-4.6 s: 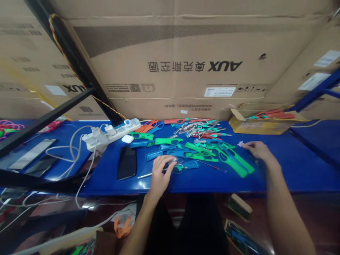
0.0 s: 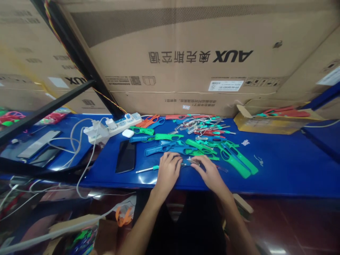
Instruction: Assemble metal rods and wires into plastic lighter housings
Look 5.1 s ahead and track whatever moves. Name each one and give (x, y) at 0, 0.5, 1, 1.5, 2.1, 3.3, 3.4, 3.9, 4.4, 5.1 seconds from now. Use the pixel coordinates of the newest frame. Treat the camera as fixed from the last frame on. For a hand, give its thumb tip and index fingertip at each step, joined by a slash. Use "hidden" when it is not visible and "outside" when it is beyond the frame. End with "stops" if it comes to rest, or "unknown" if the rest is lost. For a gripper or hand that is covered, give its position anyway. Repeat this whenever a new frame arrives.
blue lighter with metal rod: (184, 164) (181, 165) (181, 164) (181, 165) (181, 166) (180, 166) (180, 167) (175, 167) stops
left hand: (181, 160)/(184, 160) (177, 164)/(181, 165) (177, 164)/(181, 165) (178, 164)/(181, 165) (178, 165)/(181, 168) (178, 165)/(181, 166) (178, 164)/(181, 167) (174, 172)/(173, 162) stops
right hand: (192, 164)/(190, 160) (188, 166)/(185, 163) (187, 167)/(184, 163) (187, 168)/(184, 164) (187, 168)/(183, 165) (187, 167)/(182, 165) (186, 168)/(183, 165) (187, 167)/(184, 163) stops

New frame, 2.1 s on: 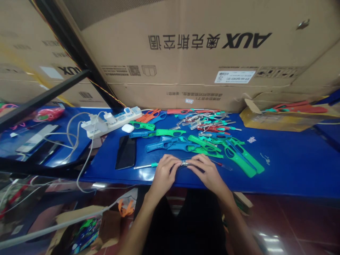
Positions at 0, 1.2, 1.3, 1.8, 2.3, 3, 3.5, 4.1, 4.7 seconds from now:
blue lighter with metal rod: (183, 164) (182, 164) (182, 164) (176, 164) (177, 163) (177, 164) (177, 164) stops
left hand: (180, 163)/(183, 165) (180, 162)/(183, 164) (180, 162)/(183, 164) (176, 169)/(175, 160) (176, 169)/(175, 161) (176, 169)/(175, 161) (176, 169)/(175, 161) (172, 169)/(171, 157) (159, 148)/(159, 144)

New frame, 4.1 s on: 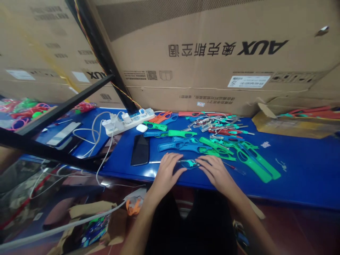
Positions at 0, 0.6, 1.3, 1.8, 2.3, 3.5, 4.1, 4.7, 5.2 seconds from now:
blue plastic housing half: (154, 134) (154, 134) (154, 134) (157, 134) (185, 145) (194, 162) stops
left hand: (185, 168)/(184, 156) (172, 147)/(172, 143) (183, 146)/(182, 138) (156, 137)/(158, 136) (182, 156)/(180, 158) (179, 161)/(182, 157) stops
right hand: (200, 168)/(194, 161) (200, 166)/(196, 157) (203, 163)/(201, 155) (204, 162)/(201, 156) (189, 172)/(189, 156) (204, 166)/(199, 159) (202, 165)/(198, 159) stops

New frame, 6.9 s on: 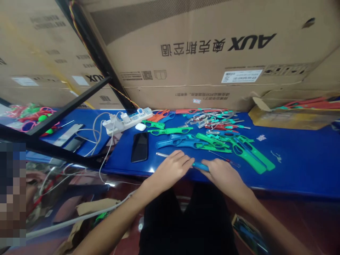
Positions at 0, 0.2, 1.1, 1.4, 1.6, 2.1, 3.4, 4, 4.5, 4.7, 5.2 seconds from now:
blue lighter with metal rod: (197, 165) (197, 166) (195, 163) (191, 158) (193, 158) (191, 155) (173, 146) (173, 148) (174, 149) (171, 148) (171, 147)
left hand: (191, 165)/(194, 160) (191, 165)/(194, 160) (188, 159)/(194, 155) (185, 155)/(190, 152) (180, 153)/(183, 144) (186, 142)/(190, 142) (183, 145)/(179, 144) stops
right hand: (199, 169)/(202, 168) (199, 168)/(201, 169) (190, 167)/(198, 161) (192, 165)/(195, 156) (195, 164)/(199, 157) (193, 164)/(190, 164) (281, 154)/(281, 153) unknown

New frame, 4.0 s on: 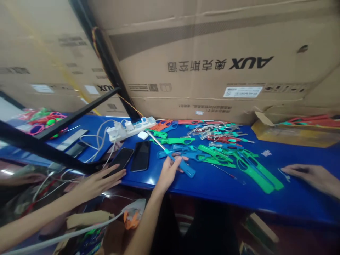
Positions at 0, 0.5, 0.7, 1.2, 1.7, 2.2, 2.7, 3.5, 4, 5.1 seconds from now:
blue lighter with metal rod: (174, 159) (175, 160) (173, 159) (172, 158) (174, 161) (171, 159) (172, 159) (185, 169) (201, 178) (187, 172)
red-handled screwdriver: (231, 175) (231, 175) (231, 175) (231, 175) (231, 175) (231, 175) (231, 175) (231, 175) (237, 179) (237, 174)
left hand: (182, 156)/(181, 156) (182, 157)/(180, 158) (182, 158)/(180, 157) (183, 158)/(180, 157) (183, 158)/(180, 158) (180, 157)/(179, 157) (181, 157)/(179, 158) (158, 154)/(142, 151) (206, 182)/(205, 176) (210, 184)/(219, 178)

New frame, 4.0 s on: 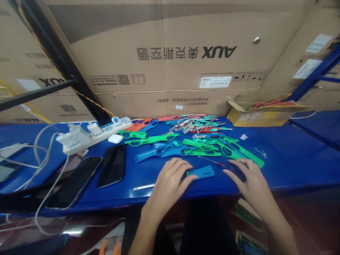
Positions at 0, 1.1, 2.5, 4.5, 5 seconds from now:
blue lighter with metal rod: (190, 174) (174, 172) (173, 168) stops
red-handled screwdriver: (225, 166) (226, 159) (226, 162) (220, 161) (211, 159)
left hand: (196, 177)/(194, 170) (201, 178)/(208, 170) (154, 167)/(150, 154) (125, 156)/(108, 145) (117, 182)/(119, 168)
right hand: (225, 170)/(226, 161) (231, 154)/(237, 145) (230, 157)/(235, 147) (223, 162)/(233, 148) (214, 160)/(216, 145)

